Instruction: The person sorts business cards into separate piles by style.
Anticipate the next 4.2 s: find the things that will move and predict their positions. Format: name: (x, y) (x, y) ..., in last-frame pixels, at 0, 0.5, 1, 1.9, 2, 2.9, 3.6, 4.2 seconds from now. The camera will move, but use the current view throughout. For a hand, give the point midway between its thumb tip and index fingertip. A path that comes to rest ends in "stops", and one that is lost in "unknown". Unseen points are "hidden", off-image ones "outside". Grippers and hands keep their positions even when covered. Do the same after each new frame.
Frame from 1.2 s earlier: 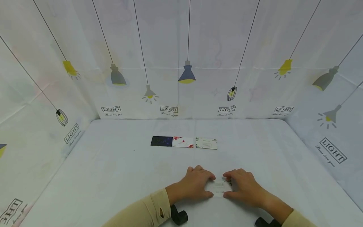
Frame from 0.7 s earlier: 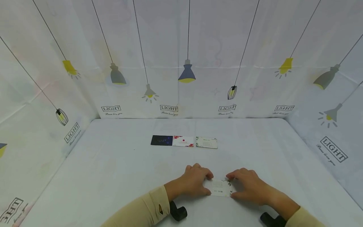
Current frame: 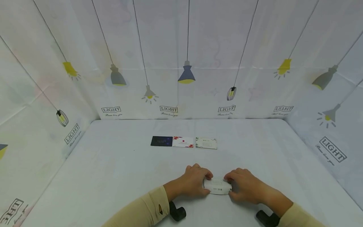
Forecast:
white floral business card: (218, 187) (217, 186) (218, 186) (216, 174) (215, 171) (209, 145) (207, 140) (206, 142)
left hand: (215, 184) (212, 182) (212, 180) (211, 170) (211, 167) (205, 144) (204, 139) (203, 140)
right hand: (230, 185) (229, 185) (227, 184) (227, 174) (226, 171) (222, 145) (219, 139) (218, 140)

